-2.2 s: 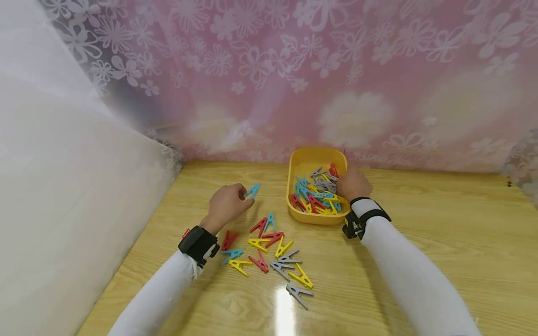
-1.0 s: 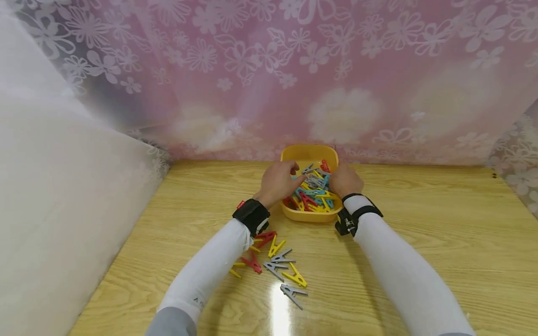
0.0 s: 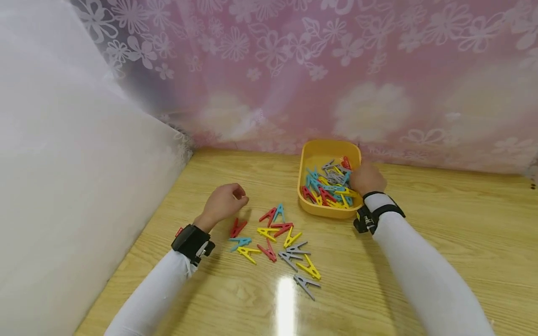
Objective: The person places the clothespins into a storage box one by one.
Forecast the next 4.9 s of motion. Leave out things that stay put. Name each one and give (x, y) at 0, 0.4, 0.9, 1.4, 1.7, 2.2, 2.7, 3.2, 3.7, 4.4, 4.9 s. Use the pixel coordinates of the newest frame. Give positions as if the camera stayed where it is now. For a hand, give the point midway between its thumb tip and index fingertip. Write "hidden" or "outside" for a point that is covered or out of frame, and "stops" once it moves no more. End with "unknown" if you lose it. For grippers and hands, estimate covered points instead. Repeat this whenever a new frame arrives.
red clothespin: (238, 227) (237, 230) (241, 223) (244, 216) (260, 194) (308, 166) (318, 162) (327, 158) stops
left hand: (252, 198) (244, 220) (245, 225) (252, 210) (269, 190) (318, 160) (331, 149) (302, 164) (278, 190) (250, 227) (241, 247)

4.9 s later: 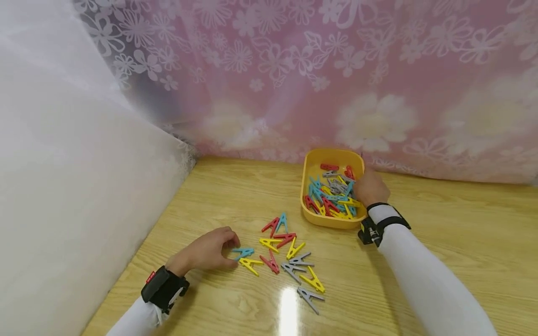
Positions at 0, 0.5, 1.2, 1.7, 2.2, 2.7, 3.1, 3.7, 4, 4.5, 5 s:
blue clothespin: (244, 252) (244, 240) (295, 180) (324, 175) hidden hidden hidden hidden hidden hidden hidden
red clothespin: (272, 225) (272, 225) (272, 225) (272, 225) (272, 225) (272, 225) (272, 225) (269, 223) (268, 223) (282, 189) (329, 167)
left hand: (243, 257) (244, 242) (294, 186) (326, 165) (300, 177) (270, 213) (269, 229) (271, 233) (270, 233) (282, 201) (321, 167)

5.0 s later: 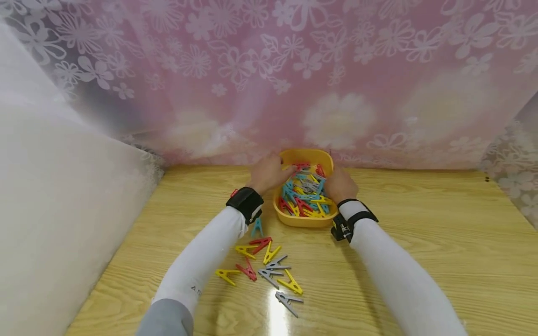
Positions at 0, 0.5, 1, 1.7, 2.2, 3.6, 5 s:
yellow clothespin: (226, 275) (226, 275) (226, 275) (225, 273) (228, 272) (300, 174) hidden
left hand: (291, 168) (261, 185) (240, 226) (236, 276) (238, 277) (289, 158) (248, 262)

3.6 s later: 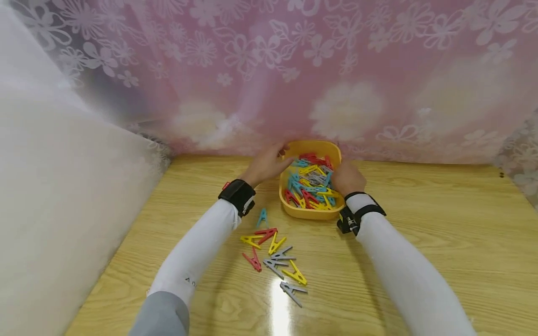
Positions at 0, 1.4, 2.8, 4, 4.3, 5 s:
red clothespin: (253, 260) (251, 263) (293, 166) hidden hidden hidden
gray clothespin: (292, 290) (292, 290) (292, 290) (292, 290) (292, 290) (289, 301)
left hand: (296, 152) (251, 257) (295, 171) (293, 240) (298, 278) (303, 301)

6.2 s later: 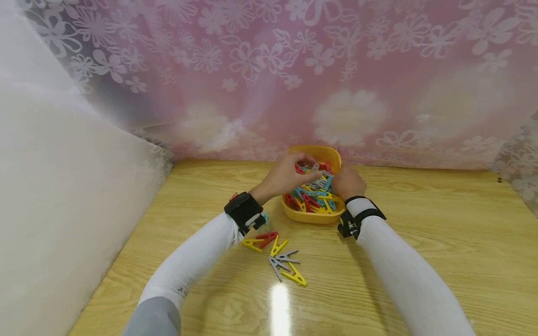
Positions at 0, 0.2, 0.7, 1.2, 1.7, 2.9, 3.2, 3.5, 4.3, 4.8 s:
gray clothespin: (313, 169) (307, 155) (301, 160) stops
yellow clothespin: (295, 275) (295, 275) (295, 275) (295, 275) (294, 274) (315, 187) (314, 163) (310, 173) stops
left hand: (322, 172) (316, 155) (295, 176) (294, 231) (297, 270) (312, 191) (313, 166) (300, 169) (263, 216) (265, 231)

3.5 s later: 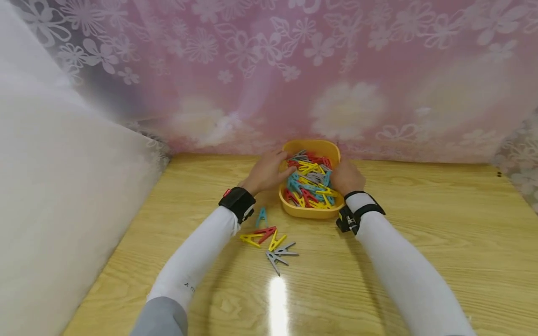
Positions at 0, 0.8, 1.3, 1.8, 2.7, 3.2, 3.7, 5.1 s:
blue clothespin: (261, 217) (261, 217) (261, 216) (259, 201) (307, 148) (315, 165) stops
yellow clothespin: (250, 239) (250, 239) (250, 239) (250, 239) (250, 239) (250, 239) (250, 239) (256, 211)
left hand: (298, 164) (261, 211) (263, 226) (259, 211) (308, 159) (288, 166) (268, 213) (266, 214)

